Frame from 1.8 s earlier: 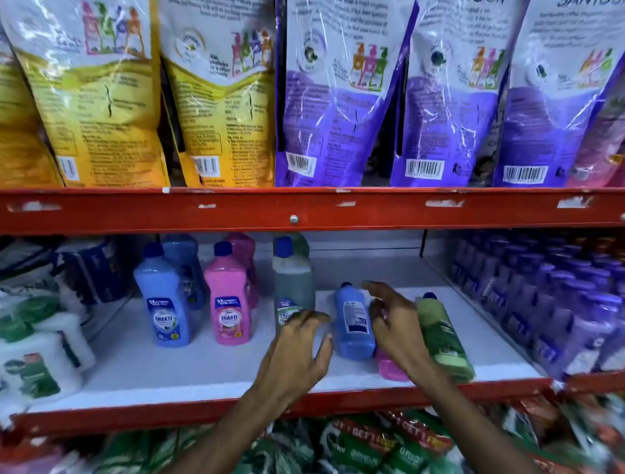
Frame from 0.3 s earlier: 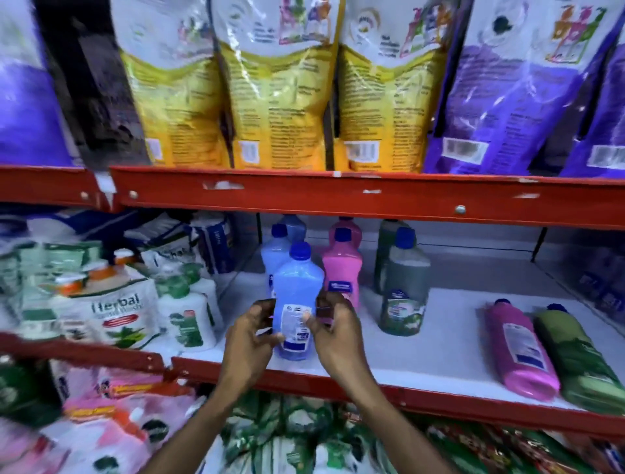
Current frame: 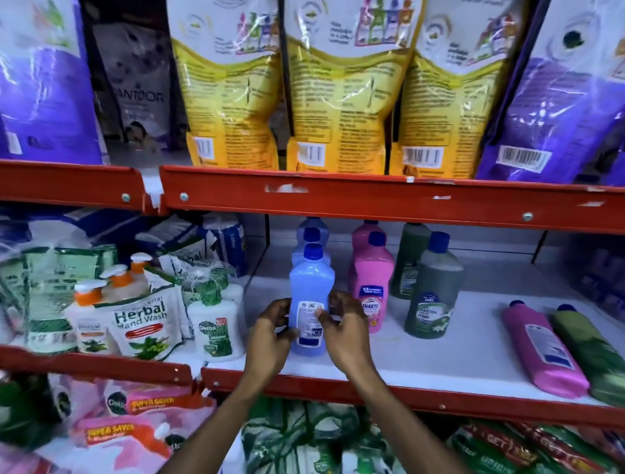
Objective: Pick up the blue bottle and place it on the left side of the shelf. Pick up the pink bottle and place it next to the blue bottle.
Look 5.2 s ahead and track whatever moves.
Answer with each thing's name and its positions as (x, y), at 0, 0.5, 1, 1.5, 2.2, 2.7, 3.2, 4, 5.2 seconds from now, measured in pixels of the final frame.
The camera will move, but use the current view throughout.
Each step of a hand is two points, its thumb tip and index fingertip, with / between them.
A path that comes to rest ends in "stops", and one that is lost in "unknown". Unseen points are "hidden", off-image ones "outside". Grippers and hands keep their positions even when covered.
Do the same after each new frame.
blue Shakti cleaner bottle: (311, 299) (309, 300) (307, 300) (308, 303) (308, 312) stops
pink Shakti cleaner bottle: (544, 349) (544, 349) (544, 349) (544, 349) (544, 349) (544, 349) (560, 343) (477, 319) (384, 311)
left hand: (294, 333)/(299, 305) (271, 335)/(292, 322) (296, 333)/(288, 316) (303, 344)/(295, 318) (304, 356)/(296, 326) (402, 351)/(404, 346) (540, 335)/(534, 354) (460, 340)/(455, 317) (361, 340)/(371, 334)
right hand: (319, 310)/(324, 294) (322, 351)/(320, 313) (321, 336)/(317, 310) (324, 344)/(317, 322) (322, 353)/(316, 329) (482, 351)/(475, 336) (571, 350)/(579, 362) (493, 340)/(494, 320) (383, 348)/(389, 311)

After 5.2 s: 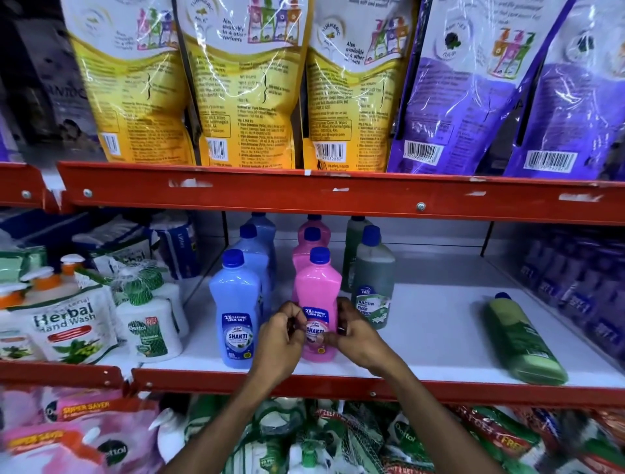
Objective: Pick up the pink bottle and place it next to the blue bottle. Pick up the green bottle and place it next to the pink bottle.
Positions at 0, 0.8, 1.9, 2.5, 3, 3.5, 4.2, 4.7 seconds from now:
green floor cleaner bottle: (523, 339) (523, 339) (523, 339) (510, 328) (400, 302) (393, 307) (382, 306) (384, 313)
left hand: (295, 333)/(302, 327) (310, 349)/(300, 323) (456, 338)/(454, 325) (495, 344)/(493, 335) (384, 335)/(382, 302) (368, 338)/(376, 325) (379, 345)/(362, 316) (388, 354)/(372, 335)
right hand: (316, 340)/(325, 304) (317, 356)/(319, 332) (529, 334)/(524, 322) (531, 345)/(522, 333) (415, 332)/(421, 305) (403, 342)/(413, 315) (402, 342)/(394, 314) (409, 347)/(398, 329)

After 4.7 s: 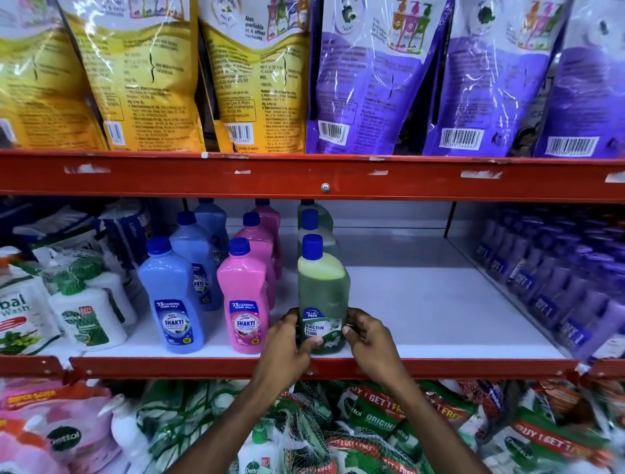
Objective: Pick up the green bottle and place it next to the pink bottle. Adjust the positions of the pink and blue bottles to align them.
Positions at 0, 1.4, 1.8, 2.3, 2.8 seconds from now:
left hand: (322, 334)/(310, 317) (238, 340)/(226, 314) (240, 340)/(235, 328) (238, 343)/(233, 325) (162, 339)/(147, 311)
right hand: (345, 327)/(336, 310) (267, 340)/(270, 313) (264, 341)/(258, 326) (262, 341)/(264, 320) (195, 343)/(198, 318)

